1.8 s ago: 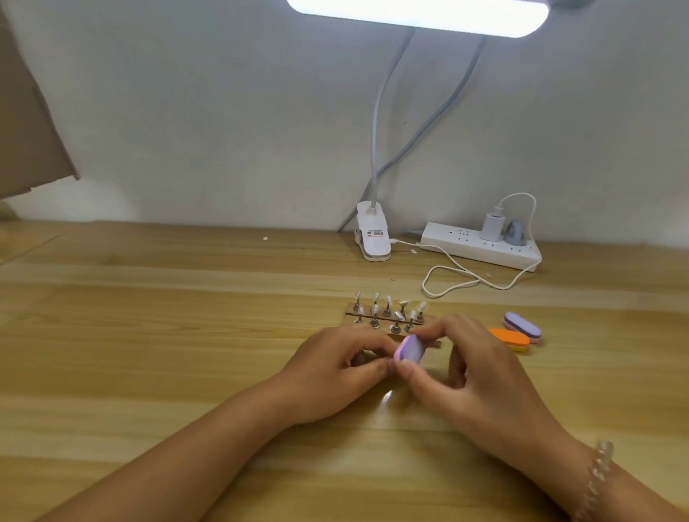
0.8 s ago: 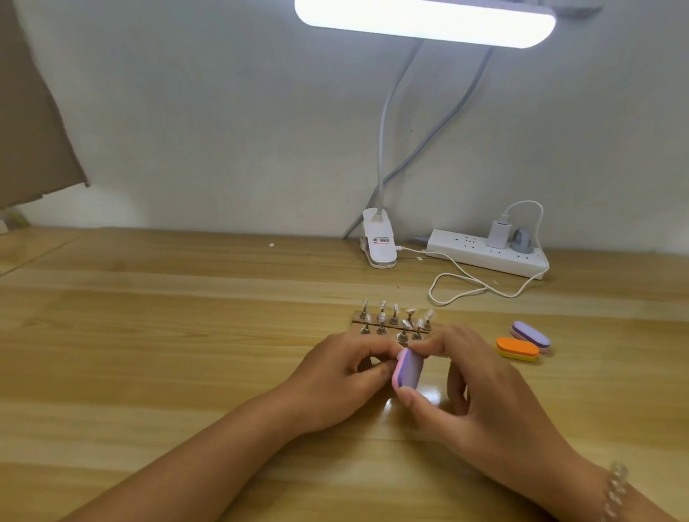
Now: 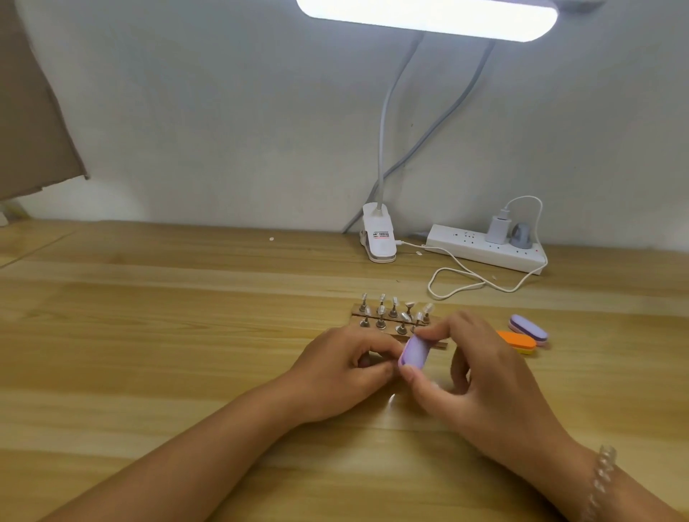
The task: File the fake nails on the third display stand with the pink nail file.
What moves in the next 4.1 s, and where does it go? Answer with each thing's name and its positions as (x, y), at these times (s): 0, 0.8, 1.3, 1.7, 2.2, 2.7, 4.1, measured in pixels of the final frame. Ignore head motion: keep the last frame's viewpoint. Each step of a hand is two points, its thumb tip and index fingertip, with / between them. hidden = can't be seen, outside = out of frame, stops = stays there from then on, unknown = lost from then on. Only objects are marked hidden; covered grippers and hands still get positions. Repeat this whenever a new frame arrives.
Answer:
purple and pink nail buffer: (415, 352) (435, 331) (410, 360) (422, 343) (418, 347) (409, 349) (430, 332)
fake nail on metal holder: hidden (410, 357) hidden hidden hidden (398, 345) (407, 348)
right hand: (401, 373)/(414, 345) (426, 344)/(438, 329) (401, 381)/(408, 349) (409, 363)/(425, 338) (406, 365)/(419, 343) (399, 367)/(411, 339) (420, 344)/(434, 326)

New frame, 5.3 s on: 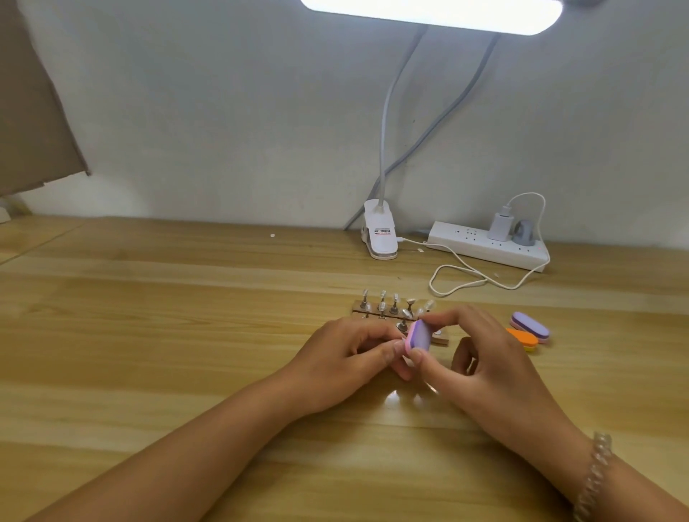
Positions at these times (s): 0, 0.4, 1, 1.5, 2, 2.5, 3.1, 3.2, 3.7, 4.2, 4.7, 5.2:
purple and pink nail buffer: (418, 337) (412, 350) (410, 357) (425, 338) (414, 351) (425, 342) (412, 354) (405, 367) (427, 343) (416, 349) (402, 370) (411, 370)
fake nail on metal holder: hidden hidden hidden (406, 335) (407, 337) (407, 340) (406, 344) (406, 345) (406, 349) (407, 346) stops
right hand: (413, 356)/(422, 325) (403, 374)/(407, 336) (400, 381)/(410, 347) (414, 361)/(430, 328) (410, 378)/(413, 337) (415, 370)/(428, 332) (403, 383)/(413, 348) (398, 398)/(408, 363) (416, 364)/(427, 330) (406, 371)/(415, 337) (397, 394)/(398, 357) (414, 353)/(413, 345)

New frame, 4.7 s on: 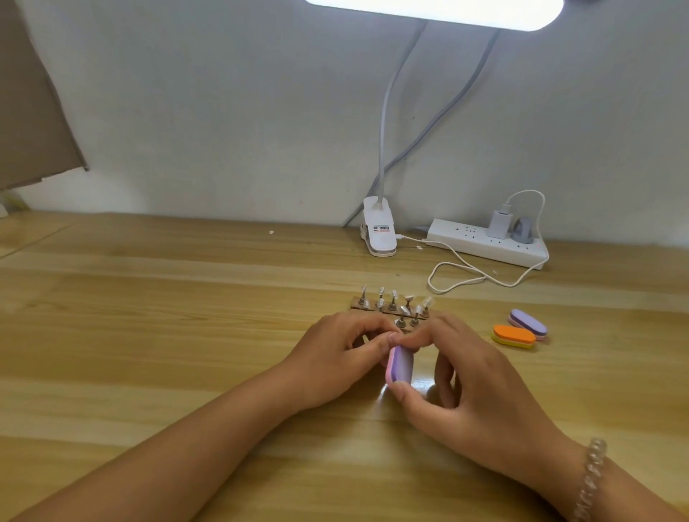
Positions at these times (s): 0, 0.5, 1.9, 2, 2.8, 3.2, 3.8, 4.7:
purple and pink nail buffer: (399, 366) (408, 366) (417, 362) (422, 354) (411, 336) (409, 340) (406, 341) (418, 331)
right hand: (394, 390)/(395, 353) (412, 349)/(411, 341) (409, 379)/(421, 360) (413, 367)/(421, 340) (398, 348)/(404, 319) (396, 359)/(404, 322) (398, 361)/(400, 322) (408, 348)/(407, 320)

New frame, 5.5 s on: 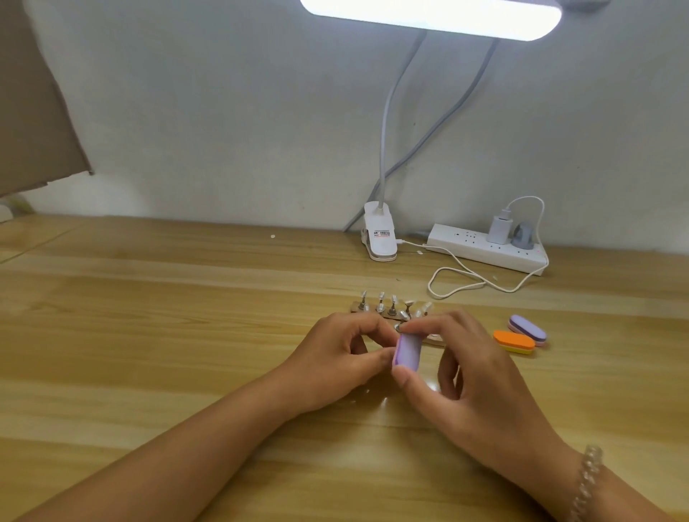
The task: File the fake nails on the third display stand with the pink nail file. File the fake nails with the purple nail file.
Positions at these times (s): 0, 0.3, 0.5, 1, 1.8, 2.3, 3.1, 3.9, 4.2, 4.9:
purple and pink nail buffer: (407, 352) (407, 349) (417, 338) (405, 350) (431, 332) (438, 344) (451, 365) (485, 341) (482, 342) (462, 346)
fake nail on metal holder: (401, 342) (400, 342) (400, 341) (402, 343) (406, 345) (405, 346) (414, 352) (453, 326) (449, 328) (447, 336)
fake nail on metal holder: (417, 323) (417, 323) (417, 323) (417, 323) (417, 323) (417, 323) (417, 323) (417, 323) (417, 323) (430, 339)
wooden nail display stand: (433, 340) (433, 340) (433, 340) (433, 340) (433, 340) (433, 340) (433, 340) (397, 338) (400, 345) (402, 345)
left hand: (395, 351)/(403, 351) (396, 345)/(408, 347) (398, 345)/(406, 347) (398, 346)/(410, 351) (406, 349)/(404, 352) (402, 354)/(405, 350) (405, 352)/(398, 341) (369, 336)/(366, 313) (380, 354)/(382, 336) (379, 353)/(389, 334)
right hand: (392, 372)/(400, 338) (393, 369)/(400, 332) (408, 358)/(416, 321) (390, 371)/(406, 336) (416, 336)/(432, 326) (449, 314)/(445, 326) (405, 365)/(407, 357) (444, 335)/(451, 339) (440, 337)/(446, 340) (424, 354)/(423, 326)

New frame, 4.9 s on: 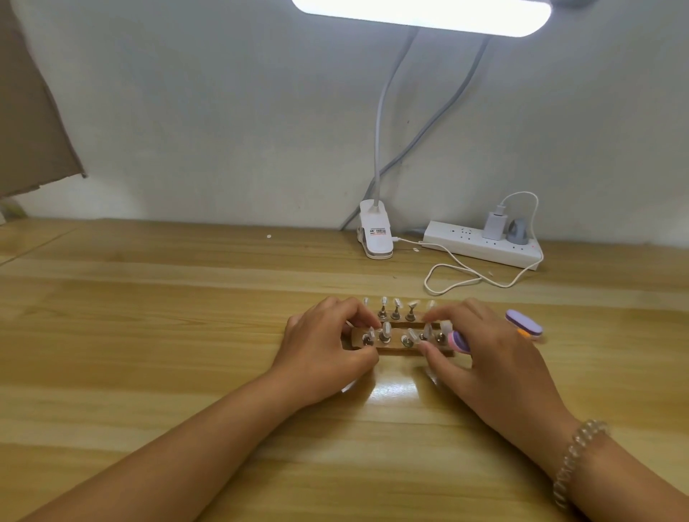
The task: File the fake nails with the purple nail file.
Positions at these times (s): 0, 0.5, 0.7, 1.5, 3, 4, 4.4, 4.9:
purple and pink nail buffer: (459, 341) (457, 345) (458, 346) (431, 334) (440, 321) (418, 337) (403, 352) (417, 337)
fake nail on metal holder: (426, 334) (426, 336) (427, 338) (408, 350) (405, 347) hidden hidden (401, 344)
left hand: (377, 350)/(386, 331) (372, 338)/(375, 319) (388, 339)/(372, 309) (403, 360)/(412, 359) (400, 345)/(410, 354) (403, 353)/(408, 360) (394, 348)/(405, 354) (399, 345)/(408, 354)
right hand: (421, 350)/(419, 322) (420, 349)/(428, 339) (416, 344)/(437, 343) (418, 341)/(410, 341) (420, 332)/(450, 309) (400, 356)/(424, 330) (386, 376)/(405, 343) (398, 359)/(420, 331)

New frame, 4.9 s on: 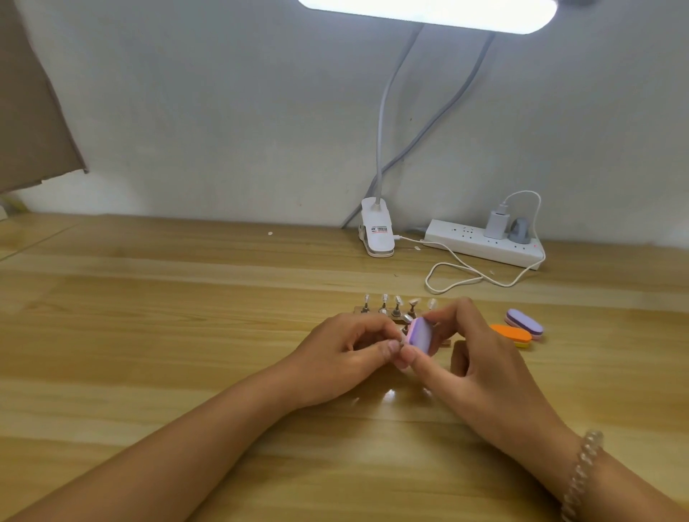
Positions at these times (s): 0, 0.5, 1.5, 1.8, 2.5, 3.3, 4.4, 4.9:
purple and pink nail buffer: (418, 336) (402, 355) (414, 344) (409, 351) (420, 344) (416, 348) (406, 356) (410, 349)
right hand: (398, 357)/(421, 329) (391, 381)/(405, 346) (396, 358)/(420, 338) (392, 368)/(419, 346) (401, 356)/(434, 343) (398, 366)/(426, 344) (391, 380)/(415, 352) (393, 371)/(414, 345)

